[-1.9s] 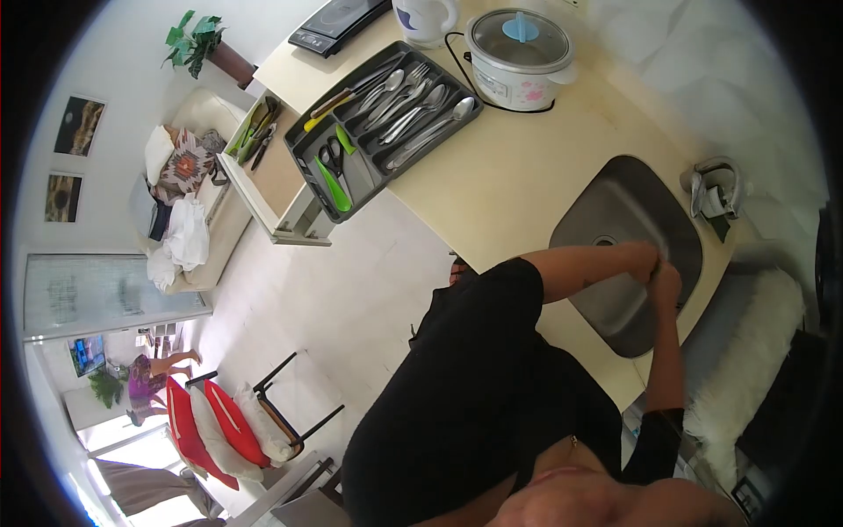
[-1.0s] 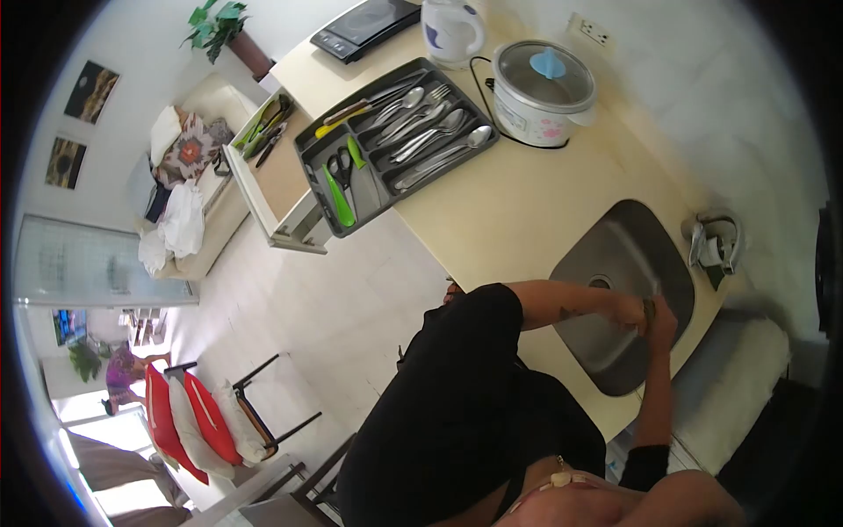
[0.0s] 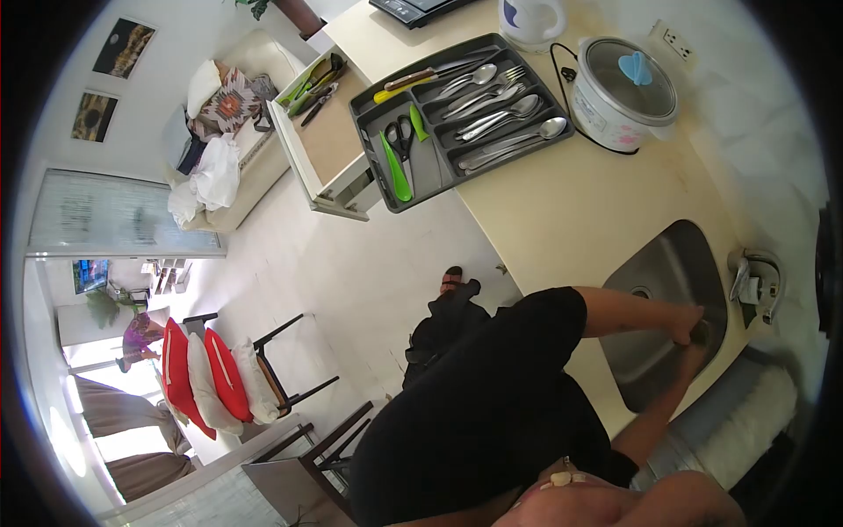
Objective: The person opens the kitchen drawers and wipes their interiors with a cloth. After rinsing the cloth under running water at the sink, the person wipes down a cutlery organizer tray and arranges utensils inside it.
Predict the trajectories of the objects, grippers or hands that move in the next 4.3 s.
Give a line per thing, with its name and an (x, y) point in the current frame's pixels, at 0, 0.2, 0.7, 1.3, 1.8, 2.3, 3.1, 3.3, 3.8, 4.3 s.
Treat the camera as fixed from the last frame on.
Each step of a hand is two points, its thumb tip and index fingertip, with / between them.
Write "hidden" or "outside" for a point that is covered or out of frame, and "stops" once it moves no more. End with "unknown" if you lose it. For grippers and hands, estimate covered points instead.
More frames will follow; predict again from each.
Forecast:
olive green cloth: (699, 333) (673, 339) (596, 240) (285, 139) (273, 110) (321, 180) (471, 195) (481, 210) (445, 184) (388, 118)
bunch of green utensils and black scissors: (402, 150) (402, 150) (402, 150) (402, 150) (402, 150) (402, 150) (408, 158) (410, 159) (346, 84) (359, 102)
gray cutlery tray: (458, 120) (458, 120) (458, 120) (458, 120) (458, 120) (458, 120) (458, 120) (458, 120) (458, 120) (471, 136)
left hand: (687, 344)/(693, 327) (672, 317)/(690, 278) (338, 272)/(342, 289) (275, 228)/(281, 230) (291, 175)/(301, 169) (283, 165)/(287, 159) (392, 154)/(419, 133) (395, 150)/(414, 139) (349, 95)/(356, 87) (363, 103)/(361, 100)
right hand: (689, 329)/(690, 323) (677, 334)/(681, 325) (600, 256)/(610, 227) (279, 135)/(285, 128) (270, 113)/(274, 112) (313, 194)/(317, 196) (485, 195)/(486, 189) (494, 212)/(496, 205) (463, 184)/(463, 175) (390, 129)/(393, 119)

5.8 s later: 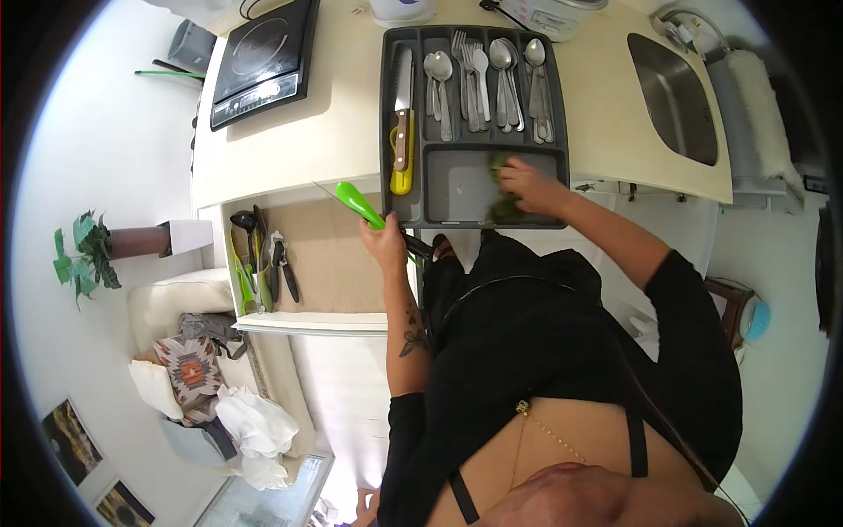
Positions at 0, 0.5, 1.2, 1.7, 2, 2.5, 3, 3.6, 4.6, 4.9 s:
olive green cloth: (506, 188) (427, 178) (501, 162) (459, 174) (467, 190) (448, 184) (464, 190) (457, 167) (459, 166) (453, 161)
right hand: (518, 200)/(507, 193) (441, 187)/(433, 169) (518, 176)/(510, 162) (454, 189)/(436, 165) (472, 209)/(463, 198) (460, 184)/(460, 159) (451, 187)/(446, 178) (447, 173)/(440, 161) stops

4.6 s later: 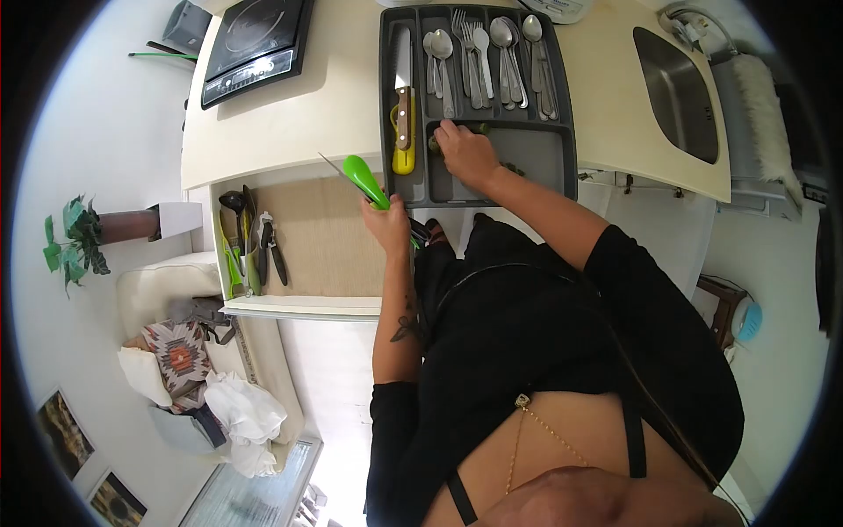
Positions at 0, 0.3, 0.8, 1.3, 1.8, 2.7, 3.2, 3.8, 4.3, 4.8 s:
olive green cloth: (457, 146) (451, 141) (474, 160) (451, 152) (535, 156) (462, 167) (549, 175) (448, 157) (561, 162) (521, 165)
right hand: (447, 152)/(444, 140) (448, 151)/(444, 140) (470, 149)/(469, 145) (458, 159)/(448, 141) (549, 168)/(533, 155) (482, 175)/(465, 165) (562, 174)/(549, 174) (455, 165)/(438, 148) (565, 161)/(546, 152) (551, 186)/(513, 164)

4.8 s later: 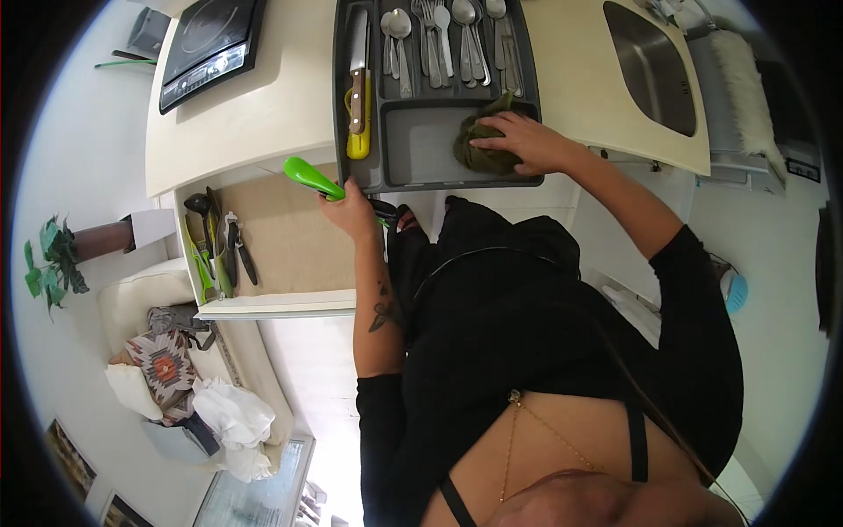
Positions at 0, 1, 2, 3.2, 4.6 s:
olive green cloth: (485, 142) (521, 128) (518, 154) (546, 165) (490, 155)
gray cutlery tray: (436, 79) (445, 83) (456, 94) (457, 95) (448, 92)
right hand: (517, 162)/(476, 142) (536, 135)/(526, 128) (531, 210)/(524, 194) (532, 196)/(527, 186) (493, 174)/(485, 147)

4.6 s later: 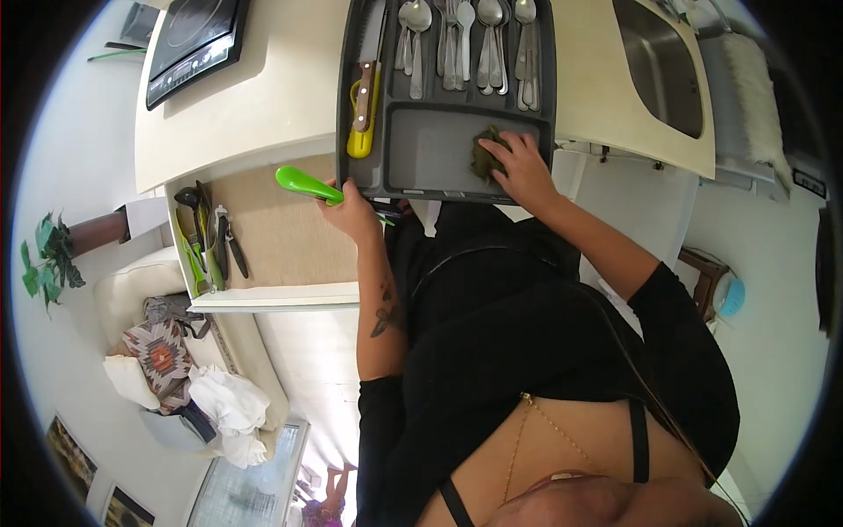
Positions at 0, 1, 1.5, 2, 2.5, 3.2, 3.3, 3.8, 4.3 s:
olive green cloth: (490, 154) (474, 130) (479, 134) (464, 148) (464, 157) (489, 136) (485, 130) (531, 145) (641, 177)
bunch of green utensils and black scissors: (329, 194) (331, 193) (332, 194) (333, 194) (335, 191) (339, 194) (340, 194) (342, 209) (487, 145)
left hand: (347, 180)/(335, 182) (348, 181)/(336, 179) (350, 182)/(336, 182) (351, 182)/(338, 185) (352, 178)/(338, 181) (358, 174)/(347, 180) (360, 173)/(349, 179) (332, 188)/(335, 196) (493, 160)/(485, 140)
right hand: (493, 174)/(486, 145) (478, 131)/(478, 125) (483, 133)/(480, 125) (477, 153)/(467, 145) (481, 172)/(464, 165) (489, 159)/(481, 136) (490, 148)/(479, 128) (541, 145)/(533, 121) (653, 174)/(654, 155)

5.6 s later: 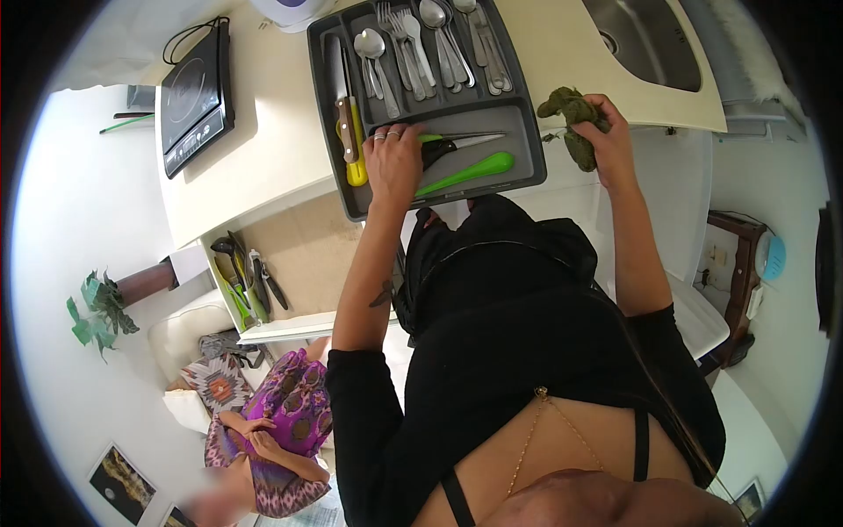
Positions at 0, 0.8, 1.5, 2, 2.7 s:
olive green cloth: (576, 123) (486, 127) (522, 167) (469, 173) (627, 85)
left hand: (417, 143)/(419, 128) (429, 149)/(427, 130) (439, 158)/(427, 129) (435, 184)/(435, 176) (353, 126)/(337, 117)
right hand: (574, 123)/(577, 105) (496, 133)/(482, 119) (538, 172)/(523, 165) (486, 175)/(472, 167) (649, 79)/(625, 49)

